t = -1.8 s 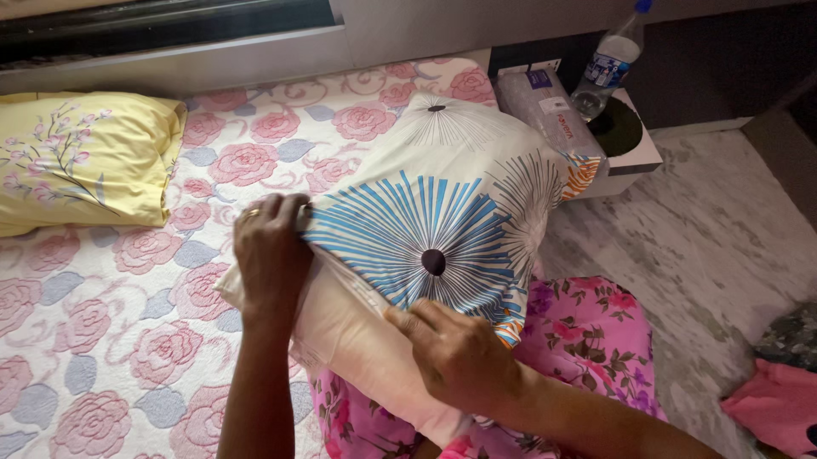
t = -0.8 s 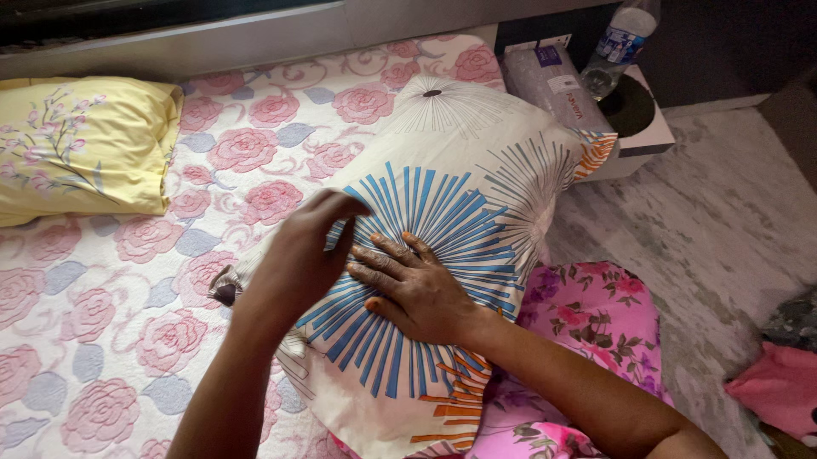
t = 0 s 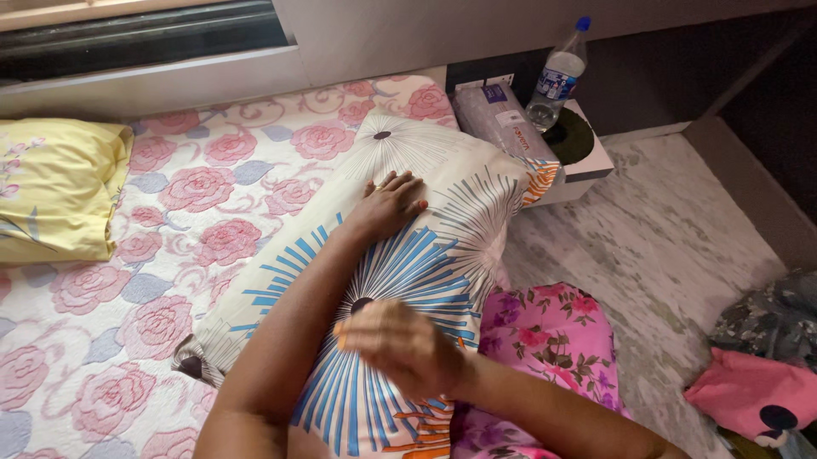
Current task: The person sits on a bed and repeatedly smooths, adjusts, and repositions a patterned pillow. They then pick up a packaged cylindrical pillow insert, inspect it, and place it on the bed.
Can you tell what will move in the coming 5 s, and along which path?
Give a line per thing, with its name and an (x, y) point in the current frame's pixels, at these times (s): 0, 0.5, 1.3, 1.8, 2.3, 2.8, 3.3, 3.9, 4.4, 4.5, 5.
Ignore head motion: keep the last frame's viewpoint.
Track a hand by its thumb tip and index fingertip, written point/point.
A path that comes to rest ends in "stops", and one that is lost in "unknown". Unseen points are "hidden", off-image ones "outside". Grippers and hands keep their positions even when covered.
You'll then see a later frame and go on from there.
pillow in cream starburst-patterned pillowcase: (389, 268) (379, 280) (380, 276) (381, 271) (384, 272) (375, 272) (386, 272) (381, 267) (377, 272) (376, 276) (390, 286)
left hand: (424, 205)/(418, 181) (381, 204)/(370, 184) (380, 208)/(366, 188) (377, 210)/(364, 190) (371, 214)/(361, 195) (367, 215)/(357, 197) (364, 210)/(348, 194) (366, 201)/(346, 188) (355, 200)/(345, 191) (357, 200)/(347, 192) (406, 289)/(414, 267)
right hand: (370, 354)/(351, 344) (452, 235)/(458, 211) (447, 168)/(450, 152) (428, 136)/(436, 127) (426, 131)/(434, 136) (355, 152)/(356, 145) (432, 123)/(443, 135) (515, 163)/(523, 160) (414, 295)/(406, 256) (406, 329)/(394, 284) (410, 391)/(386, 362)

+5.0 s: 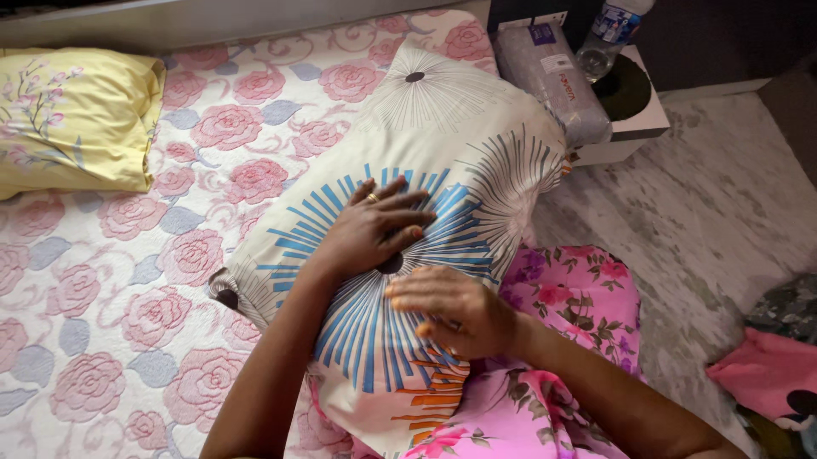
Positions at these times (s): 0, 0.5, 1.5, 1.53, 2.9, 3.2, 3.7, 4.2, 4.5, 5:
pillow in cream starburst-patterned pillowcase: (406, 229) (400, 233) (397, 231) (396, 231) (371, 230) (367, 240) (367, 229) (377, 226) (376, 239) (388, 253)
left hand: (421, 235)/(431, 214) (448, 377)/(449, 365) (292, 205)/(284, 199) (286, 209)/(283, 209) (280, 322)/(260, 345) (381, 393)/(402, 355) (409, 348)/(413, 332) (335, 374)/(340, 355) (364, 378)/(373, 364) outside/(427, 432)
right hand: (418, 327)/(397, 299) (396, 218)/(387, 181) (359, 393)/(328, 356) (359, 398)/(328, 365) (479, 253)/(473, 219) (452, 399)/(440, 324) (482, 293)/(482, 262) (528, 368)/(513, 357) (419, 375)/(397, 313) (370, 288)/(343, 251)

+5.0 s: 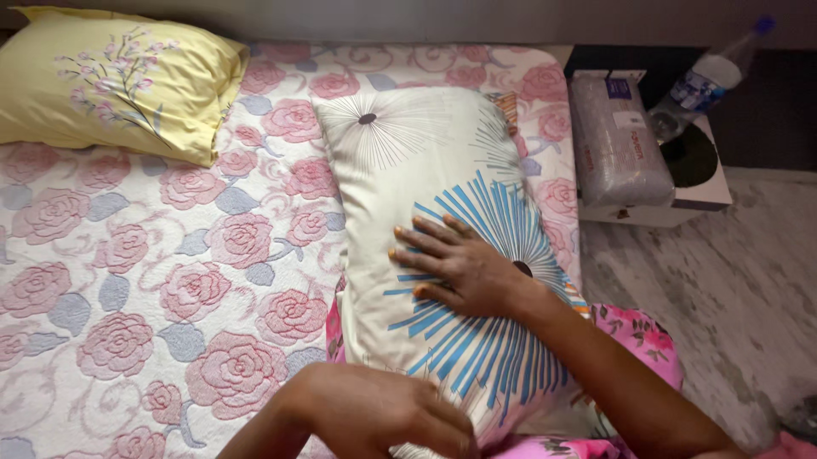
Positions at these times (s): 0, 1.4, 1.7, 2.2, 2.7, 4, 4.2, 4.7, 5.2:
pillow in cream starburst-patterned pillowcase: (447, 261) (438, 236) (436, 235) (426, 226) (427, 232) (443, 237) (451, 232) (491, 232) (482, 230)
left hand: outside/(470, 452) (415, 101)/(385, 94) (381, 111)/(354, 112) (393, 117)/(383, 103) (372, 110)/(355, 100) (348, 131)/(324, 134) (364, 137)/(334, 140) (443, 126)/(411, 113) (541, 300)/(553, 271)
right hand: (414, 292)/(394, 250) (424, 313)/(415, 298) (436, 184)/(424, 174) (399, 118)/(399, 102) (444, 100)/(453, 88) (494, 138)/(497, 142) (509, 169)/(512, 177) (584, 211)/(582, 205) (564, 185)/(573, 159)

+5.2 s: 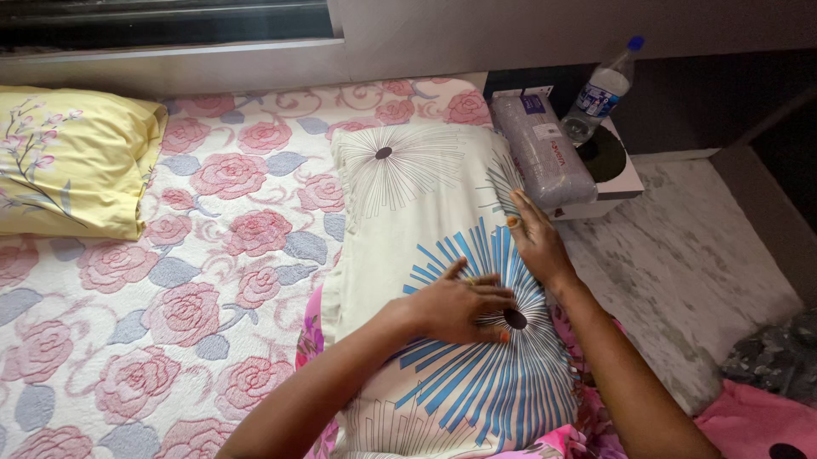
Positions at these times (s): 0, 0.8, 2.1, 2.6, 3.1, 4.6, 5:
pillow in cream starburst-patterned pillowcase: (440, 274) (445, 283) (443, 292) (445, 283) (440, 279) (407, 284) (425, 280)
left hand: (507, 341)/(514, 306) (494, 376)/(506, 374) (487, 294)/(491, 258) (506, 403)/(521, 368) (498, 458)/(525, 381) (221, 324)/(217, 272) (356, 337)/(358, 316)
right hand: (510, 219)/(514, 193) (496, 288)/(481, 271) (454, 431)/(431, 416) (481, 255)/(479, 228) (535, 281)/(519, 289) (413, 390)/(394, 343) (508, 354)/(472, 331)

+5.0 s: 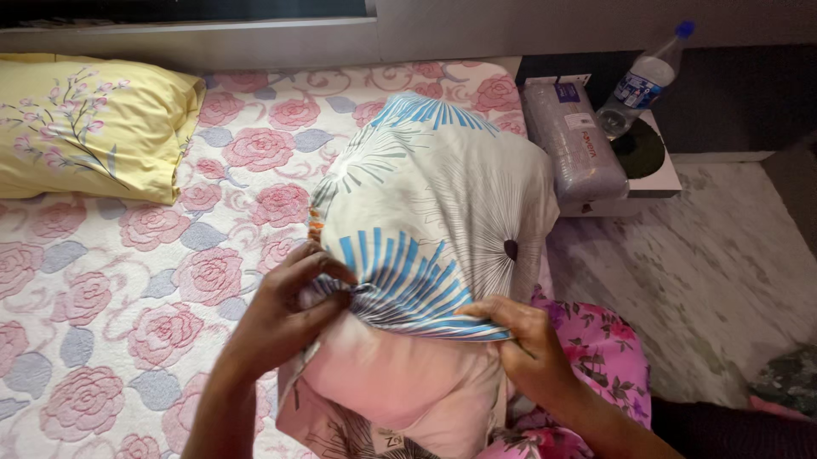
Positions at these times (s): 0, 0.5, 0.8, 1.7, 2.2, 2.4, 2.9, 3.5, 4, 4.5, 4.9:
pillow in cream starburst-patterned pillowcase: (421, 255) (419, 265) (410, 265) (389, 261) (398, 262) (397, 265) (400, 266) (398, 267) (399, 266) (387, 268) (382, 265)
left hand: (349, 303)/(352, 283) (428, 227)/(428, 205) (475, 170)/(465, 145) (440, 226)/(442, 196) (434, 227)/(432, 197) (411, 209)/(394, 181) (404, 214)/(379, 191) (394, 215)/(374, 194) (396, 215)/(376, 191) (475, 337)/(479, 296) (484, 400)/(469, 375)
right hand: (499, 336)/(465, 309) (380, 368)/(344, 361) (383, 382)/(344, 373) (503, 181)/(511, 166) (466, 154)/(469, 145) (515, 157)/(515, 165) (366, 179)/(364, 175) (429, 130)/(435, 136) (516, 155)/(520, 166) (512, 198)/(518, 183) (485, 219)/(490, 195)

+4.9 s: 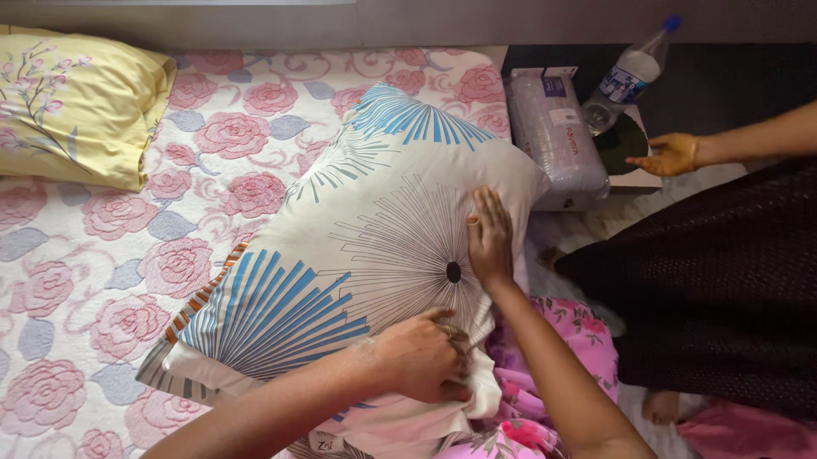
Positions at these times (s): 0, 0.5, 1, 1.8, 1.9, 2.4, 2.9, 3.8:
pillow in cream starburst-patterned pillowcase: (364, 261) (380, 274) (400, 275) (443, 222) (445, 221) (449, 215) stops
left hand: (463, 403)/(449, 376) (399, 252)/(395, 225) (317, 237)/(285, 217) (420, 369)/(433, 309) (427, 344)/(433, 309) (450, 300)/(451, 291) (327, 299)/(328, 280) (313, 292)/(314, 274)
right hand: (473, 215)/(479, 190) (491, 255)/(488, 248) (499, 261)/(494, 238) (537, 291)/(543, 267) (498, 324)/(516, 286) (509, 298)/(507, 272) (560, 384)/(551, 378) (409, 294)/(403, 270)

